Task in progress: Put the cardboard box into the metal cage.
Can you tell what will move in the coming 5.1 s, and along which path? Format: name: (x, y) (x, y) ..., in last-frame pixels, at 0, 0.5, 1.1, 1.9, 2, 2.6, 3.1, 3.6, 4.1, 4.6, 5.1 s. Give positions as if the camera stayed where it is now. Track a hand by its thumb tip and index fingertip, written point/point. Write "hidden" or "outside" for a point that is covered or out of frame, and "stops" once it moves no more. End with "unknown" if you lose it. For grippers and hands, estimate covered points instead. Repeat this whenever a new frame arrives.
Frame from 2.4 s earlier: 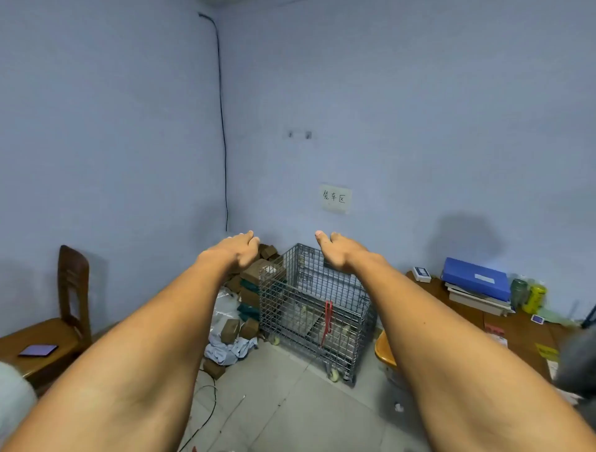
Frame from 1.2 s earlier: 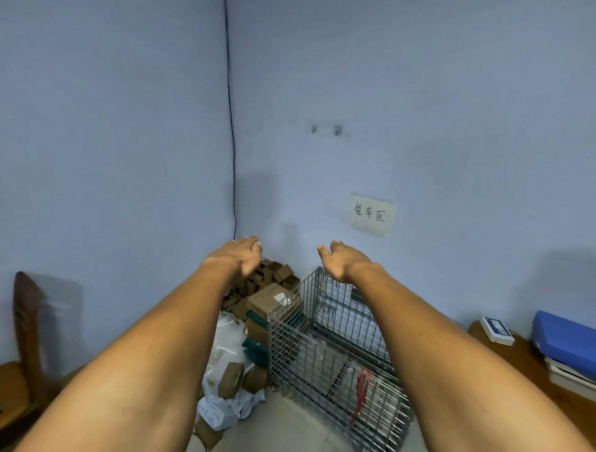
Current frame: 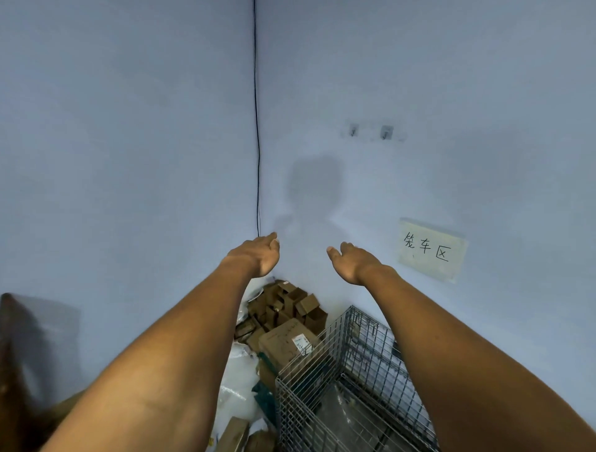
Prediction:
left hand: (275, 239)/(273, 232) (272, 212)/(270, 207) (277, 209)/(276, 207) (272, 258)/(269, 260) (273, 265)/(271, 270) (282, 311)/(281, 320) (285, 335)/(282, 341) (276, 347)/(265, 357) (276, 343)/(273, 354) stops
right hand: (330, 247)/(344, 242) (308, 220)/(322, 217) (307, 216)/(316, 220) (290, 262)/(293, 268) (289, 273)/(292, 278) (291, 310)/(297, 319) (298, 331)/(304, 342) (300, 336)/(314, 331) (300, 330)/(308, 329) (297, 327)/(307, 340) (298, 323)/(301, 341)

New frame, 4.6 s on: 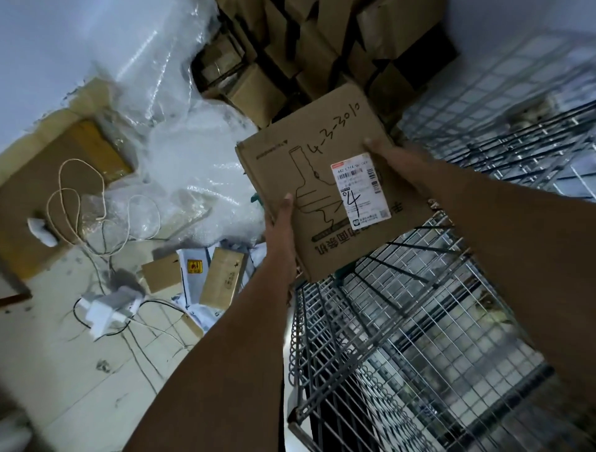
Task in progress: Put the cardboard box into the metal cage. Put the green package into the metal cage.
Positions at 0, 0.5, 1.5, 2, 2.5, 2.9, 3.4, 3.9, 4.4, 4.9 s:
cardboard box marked 4-3-3010: (331, 181) (329, 181) outside outside outside (492, 298) (444, 251) (451, 247) (462, 236) (462, 236)
right hand: (364, 138)/(379, 156) (369, 126)/(364, 163) unknown

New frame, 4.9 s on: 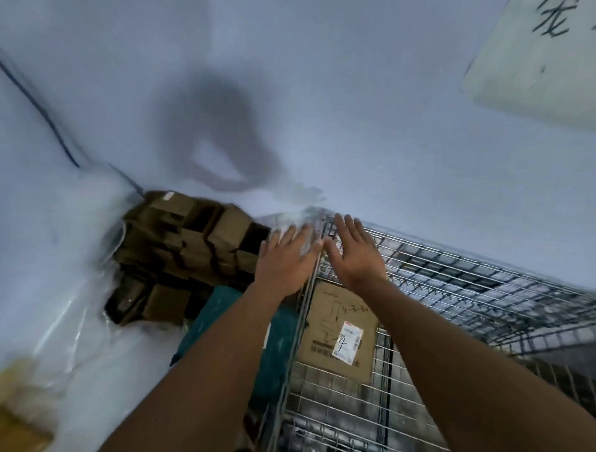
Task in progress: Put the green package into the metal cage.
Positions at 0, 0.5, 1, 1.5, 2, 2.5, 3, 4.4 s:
green package with white label: (233, 340) (233, 340) (233, 340) (242, 339) (235, 340) (220, 328) (215, 266) (397, 320)
left hand: (321, 239)/(306, 219) (199, 327)/(184, 314) (217, 329)/(199, 319) (223, 341)/(202, 317) (219, 342)/(194, 324) (200, 336)/(172, 317) (191, 267)/(159, 237) (374, 325)/(345, 293)
right hand: (328, 238)/(339, 213) (223, 305)/(226, 278) (244, 326)/(254, 296) (238, 330)/(274, 296) (239, 327)/(264, 301) (225, 315)/(247, 285) (221, 248)/(257, 225) (398, 304)/(417, 290)

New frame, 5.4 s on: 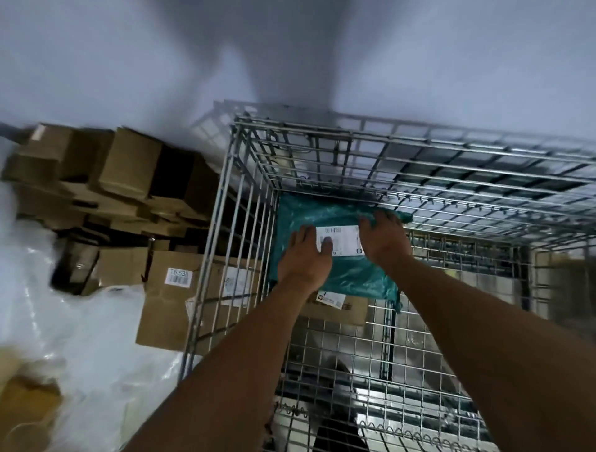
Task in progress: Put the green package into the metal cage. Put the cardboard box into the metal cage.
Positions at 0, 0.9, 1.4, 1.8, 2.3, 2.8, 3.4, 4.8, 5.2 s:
cardboard box marked 2-4: (196, 301) (196, 301) (196, 301) (195, 300) (150, 294) outside (441, 161) (344, 387) (327, 380)
left hand: (328, 237)/(310, 224) (82, 264)/(69, 237) (134, 306)/(125, 297) (174, 301)/(144, 287) (118, 306)/(90, 299) outside (271, 44)/(173, 47) (300, 373)/(274, 356) (281, 383)/(257, 358)
right hand: (362, 213)/(372, 211) (64, 223)/(105, 180) (200, 294)/(231, 274) (226, 288)/(263, 281) (180, 266)/(218, 264) outside/(10, 111) unknown

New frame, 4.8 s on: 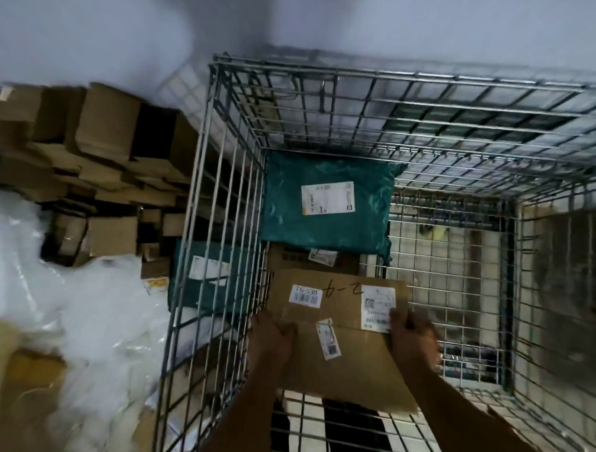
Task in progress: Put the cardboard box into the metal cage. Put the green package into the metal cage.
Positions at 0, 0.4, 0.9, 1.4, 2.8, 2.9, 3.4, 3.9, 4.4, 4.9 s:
cardboard box marked 2-4: (337, 336) (321, 332) (320, 331) (326, 306) stops
green package with white label: (212, 277) (212, 277) (212, 277) (212, 277) (222, 271) (228, 269) (234, 268) (220, 286) (202, 282) (118, 230)
left hand: (295, 324)/(270, 310) (278, 336)/(254, 315) (312, 351)/(280, 319) (318, 246)/(301, 229) (138, 292)/(162, 292) (151, 285)/(168, 286) (169, 279)/(170, 281) (168, 301)/(170, 312) (144, 301)/(153, 303) (38, 267)/(23, 259)
right hand: (399, 307)/(392, 318) (377, 320)/(378, 315) (363, 336)/(380, 322) (354, 242)/(365, 248) (229, 288)/(244, 290) (230, 285)/(247, 287) (240, 274)/(259, 284) (226, 280)/(248, 285) (213, 265)/(217, 278) (124, 198)/(145, 199)

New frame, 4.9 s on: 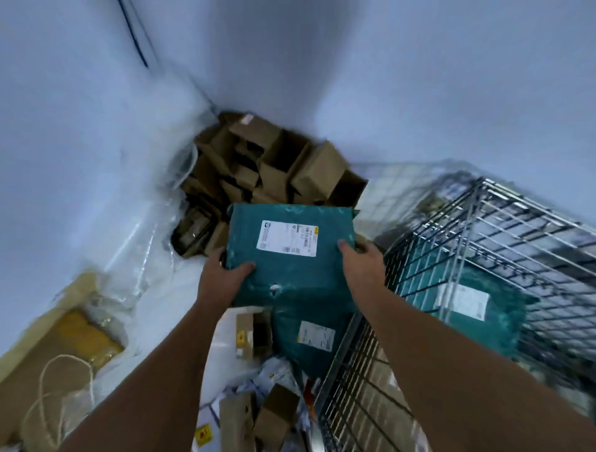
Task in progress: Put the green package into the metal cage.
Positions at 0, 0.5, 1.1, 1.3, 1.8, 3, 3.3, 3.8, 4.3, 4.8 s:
green package with white label: (291, 253) (456, 145) outside (546, 421) (445, 376) (454, 374) stops
green package with white label: (312, 337) (312, 337) (312, 337) (312, 337) (312, 337) (312, 337) (312, 337) (312, 337) (304, 317) (293, 318)
left hand: (254, 264)/(234, 250) (422, 96)/(362, 110) (586, 353)/(546, 335) (516, 397)/(483, 374) (435, 388)/(404, 353) (388, 235)/(357, 211) (276, 300)/(264, 283) (274, 313)/(264, 313) (291, 313)/(279, 305) (278, 308)/(270, 313)
right hand: (342, 239)/(348, 244) outside outside outside (505, 419)/(509, 401) (420, 219)/(439, 188) (328, 261)/(345, 249) (311, 333)/(317, 341) (322, 336)/(342, 344) (314, 328)/(317, 336)

